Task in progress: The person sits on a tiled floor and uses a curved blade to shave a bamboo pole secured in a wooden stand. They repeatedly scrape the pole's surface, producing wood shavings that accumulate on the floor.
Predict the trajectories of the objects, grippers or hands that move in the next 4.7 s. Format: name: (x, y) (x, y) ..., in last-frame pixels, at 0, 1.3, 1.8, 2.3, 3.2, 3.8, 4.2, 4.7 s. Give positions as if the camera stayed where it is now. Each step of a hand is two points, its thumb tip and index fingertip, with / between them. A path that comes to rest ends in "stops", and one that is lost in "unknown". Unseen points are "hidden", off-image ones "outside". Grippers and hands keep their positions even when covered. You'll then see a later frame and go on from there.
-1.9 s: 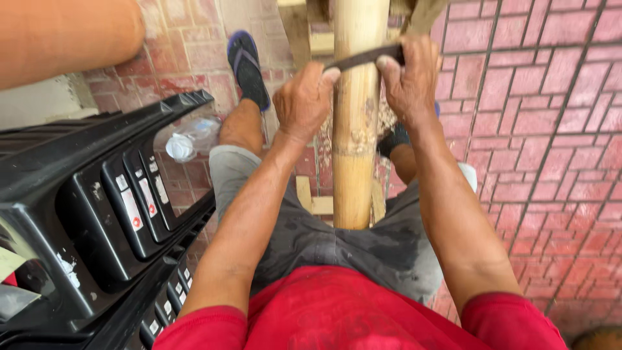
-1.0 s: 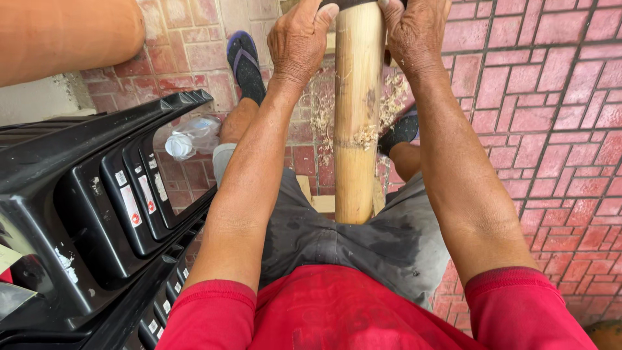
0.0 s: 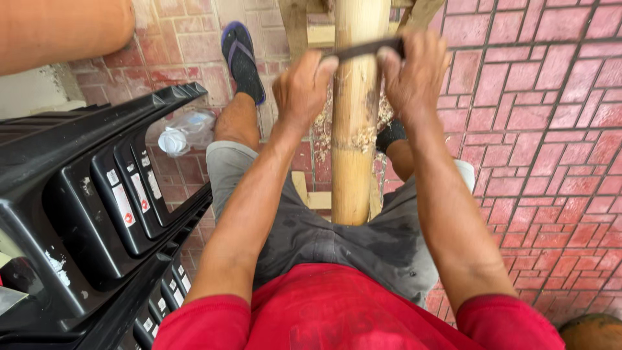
curved metal blade: (367, 48) (368, 47) (363, 75) (366, 49) (364, 46) (364, 44) (361, 73) (357, 105)
left hand: (335, 53)/(323, 62) (337, 63)/(329, 67) (337, 67)/(326, 72) (333, 65)/(325, 79) (333, 70)/(321, 83) (333, 69)/(320, 79) (328, 89)/(315, 96) (327, 106)/(318, 110)
right hand: (387, 48)/(403, 32) (384, 62)/(398, 45) (377, 61)/(395, 47) (379, 58)/(399, 50) (380, 63)/(395, 55) (379, 58)/(394, 54) (378, 84)/(391, 76) (369, 96)/(380, 86)

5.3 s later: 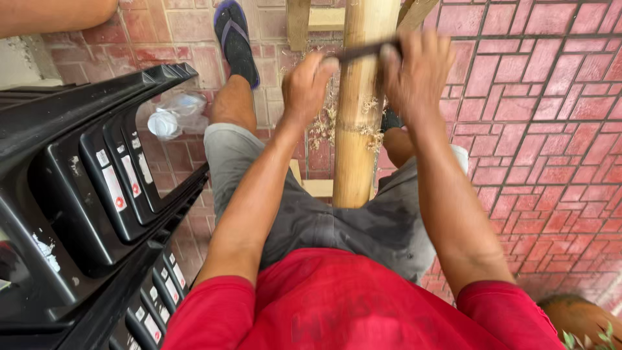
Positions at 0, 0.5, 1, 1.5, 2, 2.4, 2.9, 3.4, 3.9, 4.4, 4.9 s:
curved metal blade: (365, 50) (366, 38) (366, 109) (371, 82) (367, 100) (365, 94) (364, 110) (364, 83) (365, 53) (363, 110) (358, 123)
left hand: (333, 65)/(326, 71) (331, 61)/(327, 67) (343, 113)/(333, 116) (339, 110)/(327, 113) (341, 117)/(328, 120) (334, 101)/(324, 104) (334, 120)/(324, 121) (331, 99)/(323, 99) (334, 75)/(322, 75) (333, 107)/(326, 107) (334, 117)/(325, 118)
right hand: (388, 50)/(396, 37) (391, 52)/(397, 41) (388, 100)/(397, 85) (385, 97)/(396, 87) (382, 109)/(392, 96) (385, 94)/(393, 79) (379, 114)/(392, 102) (380, 96)/(390, 83) (385, 62)/(398, 43) (378, 100)/(391, 83) (379, 110)/(396, 89)

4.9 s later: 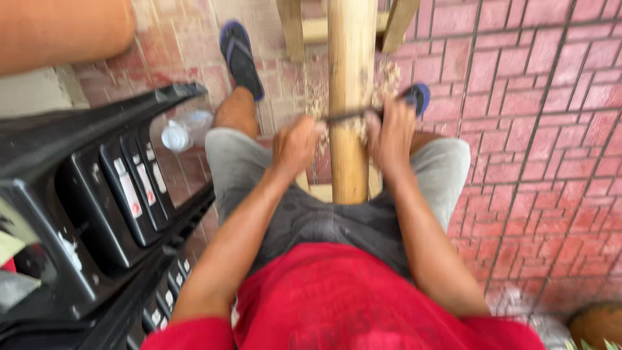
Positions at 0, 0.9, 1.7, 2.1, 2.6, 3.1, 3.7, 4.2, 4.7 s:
curved metal blade: (350, 116) (359, 117) (379, 157) (367, 168) (364, 73) (362, 10) (364, 24) (366, 9) (369, 27)
left hand: (325, 110)/(317, 112) (339, 111)/(330, 110) (347, 173)/(341, 169) (347, 182)/(341, 177) (340, 87)/(330, 91) (338, 22)/(323, 32) (336, 35)/(326, 51) (343, 35)/(325, 49) (346, 40)/(328, 46)
right hand: (370, 102)/(385, 81) (381, 108)/(396, 81) (391, 165)/(435, 143) (371, 175)/(386, 148) (377, 71)/(389, 64) (376, 8)/outside (380, 21)/(389, 11) (383, 25)/(390, 15) (384, 29)/(395, 18)

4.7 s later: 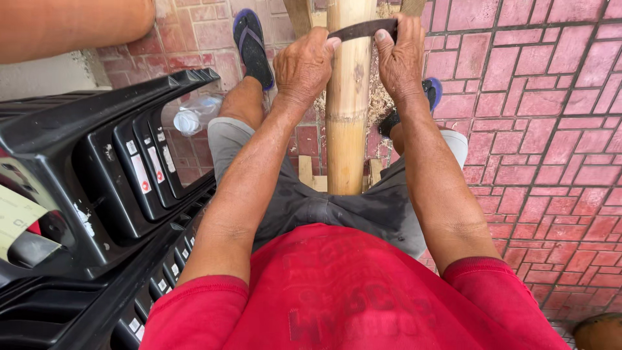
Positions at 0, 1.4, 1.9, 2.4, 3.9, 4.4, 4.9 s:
curved metal blade: (363, 29) (362, 58) (361, 41) (357, 57) (356, 99) (359, 87) (363, 97)
left hand: (338, 42)/(322, 47) (337, 76)/(328, 82) (333, 64)/(320, 72) (332, 69)/(321, 79) (330, 103)/(324, 104) (333, 106)/(320, 110) (338, 113)/(330, 116)
right hand: (379, 31)/(391, 20) (376, 72)/(385, 60) (378, 56)/(388, 41) (375, 60)/(386, 46) (377, 96)/(384, 85) (376, 100)/(383, 89) (376, 107)/(379, 99)

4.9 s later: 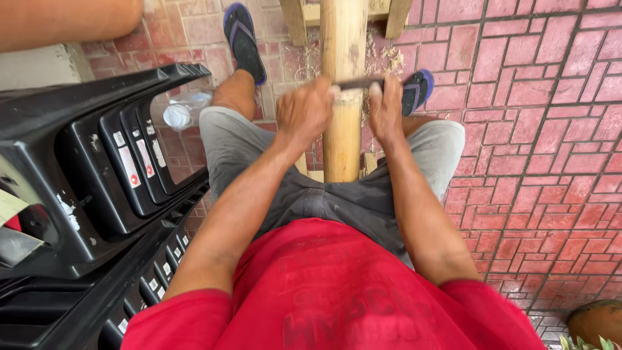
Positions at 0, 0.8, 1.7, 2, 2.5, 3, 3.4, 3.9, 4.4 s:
curved metal blade: (358, 84) (348, 37) (341, 88) outside (342, 59) (345, 63) (351, 93) (356, 73) (356, 91)
left hand: (333, 98)/(326, 102) (323, 47)/(312, 58) (317, 94)/(306, 103) outside/(301, 6) (314, 70)/(303, 85) (317, 76)/(309, 86) (326, 94)/(317, 100) (329, 101)/(326, 105) (326, 99)/(321, 103)
right hand: (371, 95)/(374, 87) (372, 42)/(374, 33) (361, 86)/(369, 75) outside (365, 66)/(373, 52) (367, 66)/(371, 58) (370, 83)/(374, 78) (370, 89)/(370, 81) (371, 90)/(373, 82)

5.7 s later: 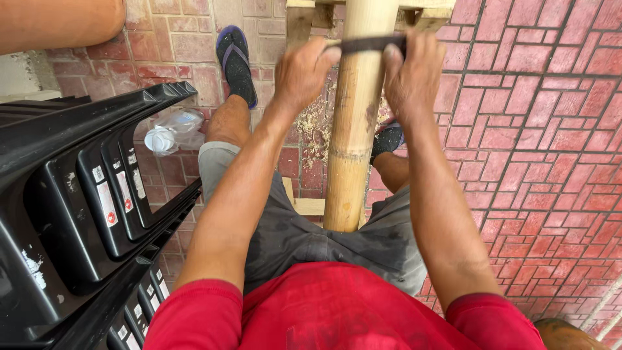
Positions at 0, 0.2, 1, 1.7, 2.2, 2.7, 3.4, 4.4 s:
curved metal blade: (367, 44) (349, 138) (363, 94) (357, 159) (266, 83) (265, 57) (244, 48) (255, 107)
bamboo pole: (356, 115) (356, 115) (356, 115) (356, 115) (356, 115) (356, 115) (367, 81) (355, 106)
left hand: (334, 48)/(324, 60) (325, 137)/(317, 137) (335, 97)/(321, 106) (330, 162)/(316, 165) (257, 126)/(264, 139) (256, 93)/(264, 107) (244, 93)/(255, 104) (257, 140)/(259, 153)
right hand: (391, 51)/(403, 39) (370, 134)/(382, 122) (386, 93)/(396, 82) (380, 163)/(387, 151) (353, 72)/(392, 38) outside (331, 89)/(349, 60) (322, 187)/(358, 156)

